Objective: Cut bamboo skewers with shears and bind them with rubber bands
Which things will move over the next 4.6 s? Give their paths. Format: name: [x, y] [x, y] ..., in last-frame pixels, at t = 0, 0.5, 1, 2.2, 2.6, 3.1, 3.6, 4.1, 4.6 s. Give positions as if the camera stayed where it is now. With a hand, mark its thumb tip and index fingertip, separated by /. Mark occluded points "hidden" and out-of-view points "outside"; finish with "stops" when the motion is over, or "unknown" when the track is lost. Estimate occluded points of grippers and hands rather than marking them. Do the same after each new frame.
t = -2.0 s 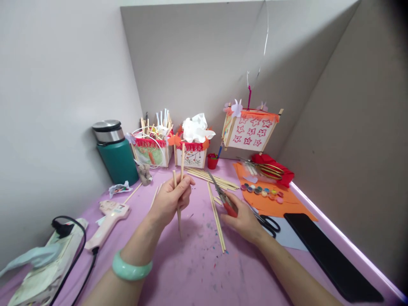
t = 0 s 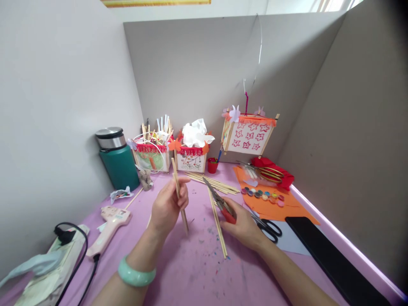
red-handled pruning shears: [223, 207] [223, 206] [223, 206] [234, 202] [234, 203] [232, 206] [229, 206] [232, 207] [225, 213]
pair of bamboo skewers: [180, 196] [185, 200] [187, 202] [188, 207] [189, 209] [192, 211] [191, 211] [189, 206] [173, 218]
left hand: [177, 180]/[188, 180] [187, 185]/[194, 180] [190, 187]/[196, 184] [191, 185]/[198, 191] [196, 186]/[203, 197] [199, 191]/[203, 205] [198, 191]/[202, 204] [203, 188]/[203, 205] [197, 199]/[197, 201]
right hand: [224, 222]/[217, 199] [223, 221]/[216, 200] [224, 222]/[217, 198] [259, 217]/[229, 188] [256, 216]/[229, 189] [255, 221]/[225, 188] [255, 220]/[225, 194] [262, 225]/[227, 195] [235, 239]/[215, 215]

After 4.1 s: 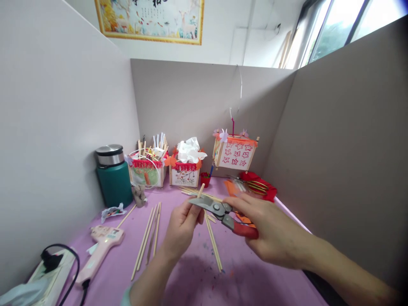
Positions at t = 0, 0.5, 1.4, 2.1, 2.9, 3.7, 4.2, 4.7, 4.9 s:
red-handled pruning shears: [226, 217] [219, 225] [217, 228] stops
pair of bamboo skewers: [189, 218] [171, 233] [168, 239] [171, 237] stops
left hand: [201, 201]/[201, 217] [193, 213]/[193, 215] [193, 214]/[193, 220] [195, 211]/[196, 223] stops
right hand: [250, 232]/[222, 206] [230, 250]/[210, 228] [227, 254]/[218, 240] [228, 257]/[219, 241] [227, 255]/[220, 242] [228, 256]/[215, 240] [227, 256]/[217, 240] [224, 254]/[213, 239] [224, 255]/[213, 237]

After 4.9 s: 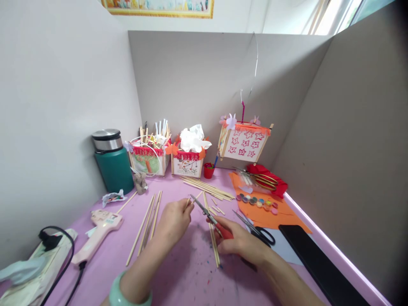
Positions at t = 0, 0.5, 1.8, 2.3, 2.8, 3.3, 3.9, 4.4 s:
red-handled pruning shears: [216, 224] [216, 225] [214, 222] [221, 220] [222, 223] [220, 222] [232, 215] [234, 224]
pair of bamboo skewers: [168, 231] [168, 230] [167, 230] [161, 223] [161, 220] [159, 218] [148, 220] [153, 220]
left hand: [193, 204]/[191, 217] [194, 204]/[197, 212] [194, 202]/[194, 214] [190, 201]/[191, 203] [192, 196]/[194, 199] [192, 197]/[194, 198] [184, 194]/[186, 191] [188, 195]/[189, 194]
right hand: [221, 251]/[211, 231] [224, 253]/[209, 229] [219, 249]/[207, 227] [224, 249]/[211, 222] [228, 254]/[209, 222] [232, 253]/[205, 225] [232, 235]/[214, 213] [242, 241]/[237, 218]

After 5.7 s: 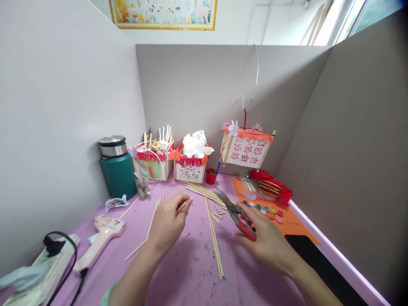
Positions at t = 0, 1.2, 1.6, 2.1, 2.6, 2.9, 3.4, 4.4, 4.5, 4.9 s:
red-handled pruning shears: [239, 218] [219, 233] [218, 235] [224, 231] [227, 227] [225, 230] [230, 225] [226, 223] stops
pair of bamboo skewers: [159, 229] [166, 219] [166, 220] [166, 219] [149, 227] hidden hidden hidden hidden hidden
bundle of bamboo skewers: [152, 223] [152, 223] [152, 223] [152, 223] [152, 223] [148, 233] [152, 206] [144, 216] [146, 217] [153, 216]
left hand: [190, 201]/[191, 206] [194, 205]/[195, 208] [194, 205]/[196, 207] [189, 199]/[188, 206] [164, 205]/[157, 198] [156, 216]/[157, 209] [163, 183]/[163, 179] [173, 184]/[164, 199] [174, 184]/[166, 199] [173, 180]/[164, 195]
right hand: [239, 236]/[234, 209] [226, 253]/[211, 225] [228, 259]/[212, 223] [226, 247]/[215, 219] [225, 241]/[222, 215] [225, 245]/[220, 217] [226, 237]/[226, 213] [223, 237]/[222, 214] stops

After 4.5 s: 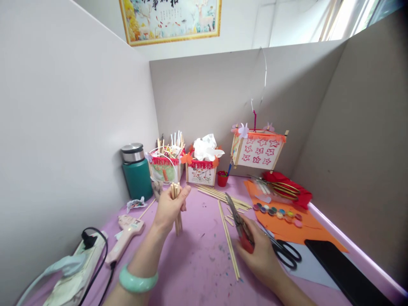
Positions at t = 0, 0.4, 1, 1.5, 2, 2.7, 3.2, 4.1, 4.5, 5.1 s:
bundle of bamboo skewers: [177, 209] [180, 208] [169, 219] [164, 224] stops
bamboo skewer: [229, 239] [229, 239] [229, 239] [233, 239] [202, 229] [170, 220] [158, 216] [206, 204] [210, 204] [216, 208]
bamboo skewer: [227, 240] [227, 240] [227, 240] [231, 239] [203, 230] [190, 239] stops
left hand: [189, 186]/[183, 199] [189, 181]/[180, 196] [179, 204]/[176, 200] [222, 224]/[218, 220] [205, 229]/[206, 223] [176, 209]/[175, 210] [163, 206]/[163, 203] [206, 206]/[208, 203] [202, 183]/[207, 178] [210, 185]/[215, 185]

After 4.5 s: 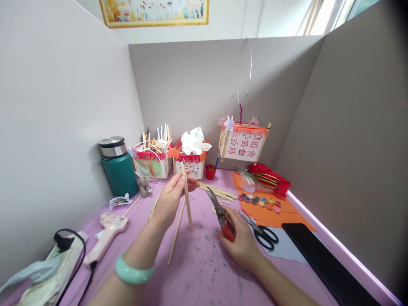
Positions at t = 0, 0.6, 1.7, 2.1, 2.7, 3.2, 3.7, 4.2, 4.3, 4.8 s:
red-handled pruning shears: [223, 218] [224, 219] [224, 195] [224, 194] [225, 193] [223, 194] [223, 196] [212, 209] [210, 215] [210, 218]
bamboo skewer: [187, 196] [192, 199] [184, 202] [185, 203] [184, 203] [184, 204] [186, 202] [162, 210] [159, 218] [161, 221]
left hand: [186, 177]/[192, 171] [194, 178]/[199, 178] [194, 182]/[200, 188] [194, 183]/[199, 191] [195, 184]/[200, 193] [195, 184]/[201, 193] [198, 185]/[202, 194] [188, 194]/[188, 194] [187, 198]/[187, 200] [189, 199]/[190, 204]
right hand: [225, 233]/[219, 207] [225, 233]/[220, 207] [235, 207]/[221, 185] [238, 207]/[222, 187] [241, 205]/[227, 194] [240, 208]/[221, 188] [237, 206]/[230, 198] [216, 233]/[205, 215] [213, 237]/[204, 219] [211, 242]/[204, 225]

